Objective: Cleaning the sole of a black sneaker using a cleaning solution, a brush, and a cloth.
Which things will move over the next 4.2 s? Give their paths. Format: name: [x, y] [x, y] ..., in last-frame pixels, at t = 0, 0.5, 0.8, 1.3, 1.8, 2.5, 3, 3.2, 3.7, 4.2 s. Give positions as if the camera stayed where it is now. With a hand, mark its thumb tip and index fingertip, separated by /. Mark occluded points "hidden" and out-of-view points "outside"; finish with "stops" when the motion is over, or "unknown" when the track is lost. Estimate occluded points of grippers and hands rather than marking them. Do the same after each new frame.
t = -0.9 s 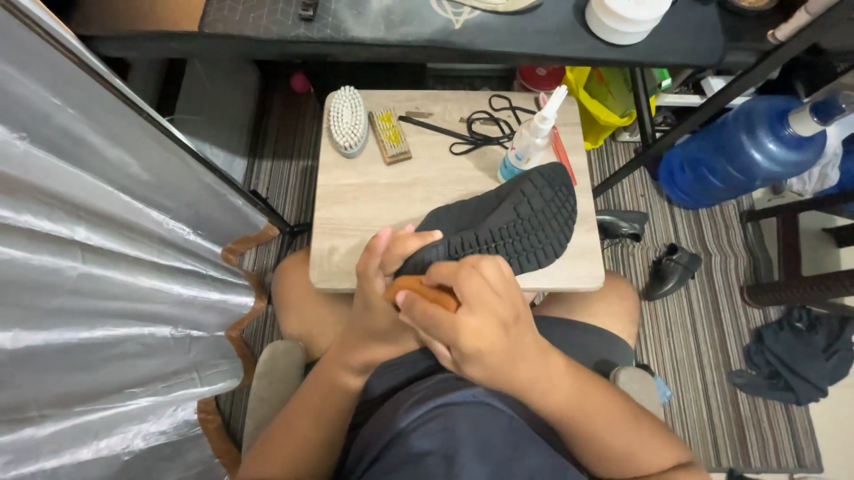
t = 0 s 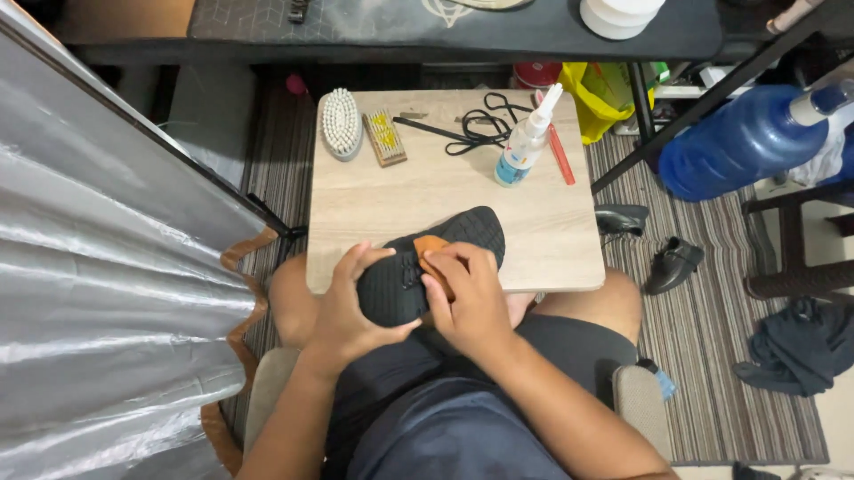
black sneaker: [427, 264] [428, 252] [436, 249] [436, 255] [425, 259] [439, 252] [449, 247] [449, 248] [451, 243] [451, 239]
orange cloth: [431, 253] [538, 209] [534, 223] [424, 187] [348, 192] [346, 201] stops
spray bottle with blue and white label: [526, 143] [526, 143] [526, 143] [526, 143] [526, 143] [526, 143] [526, 143] [531, 141] [532, 288] [485, 333]
left hand: [419, 324]/[363, 239] [385, 310]/[379, 226] [397, 302]/[390, 231] [393, 307]/[390, 240] [388, 307]/[389, 243] [395, 305]/[391, 242] [416, 303]/[399, 238] [416, 302]/[399, 238] [423, 296]/[401, 235] [423, 296]/[403, 237]
right hand: [429, 273]/[429, 254] [535, 217]/[539, 210] [566, 197]/[531, 186] [428, 172]/[437, 157] [362, 176]/[353, 153] [368, 182]/[371, 158] [510, 139]/[589, 92] [520, 138]/[572, 90] [534, 256]/[518, 217] [467, 293]/[450, 278]

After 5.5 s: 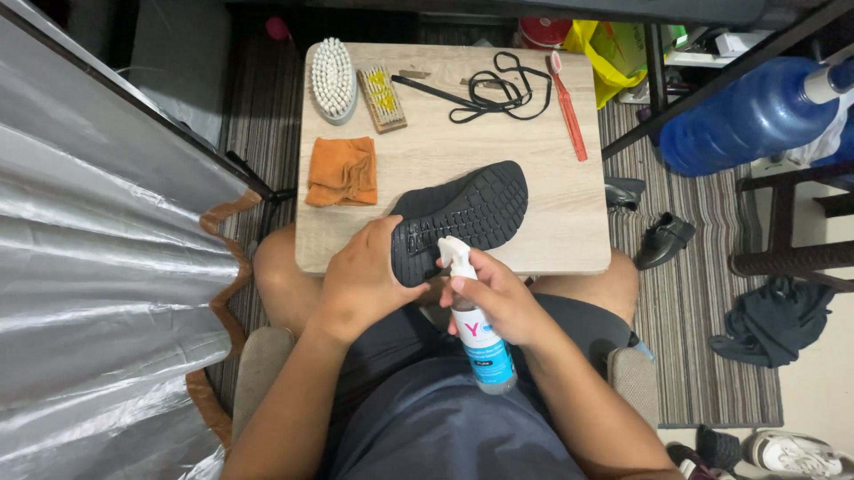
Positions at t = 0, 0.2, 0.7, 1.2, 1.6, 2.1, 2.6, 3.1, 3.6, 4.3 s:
black sneaker: [456, 220] [457, 220] [457, 222] [457, 222] [458, 222] [458, 223] [458, 224] [448, 225] [451, 229] [474, 234]
spray bottle with blue and white label: [478, 324] [489, 322] [514, 307] [527, 304] [507, 314] [541, 290] [586, 232] [569, 115] stops
right hand: [454, 285]/[436, 264] [469, 282]/[452, 260] [500, 262]/[486, 247] [518, 255]/[503, 246] [495, 268]/[480, 255] [534, 240]/[518, 232] [604, 193]/[600, 172] [581, 102]/[596, 83] [591, 200]/[576, 176] [621, 216]/[583, 183]

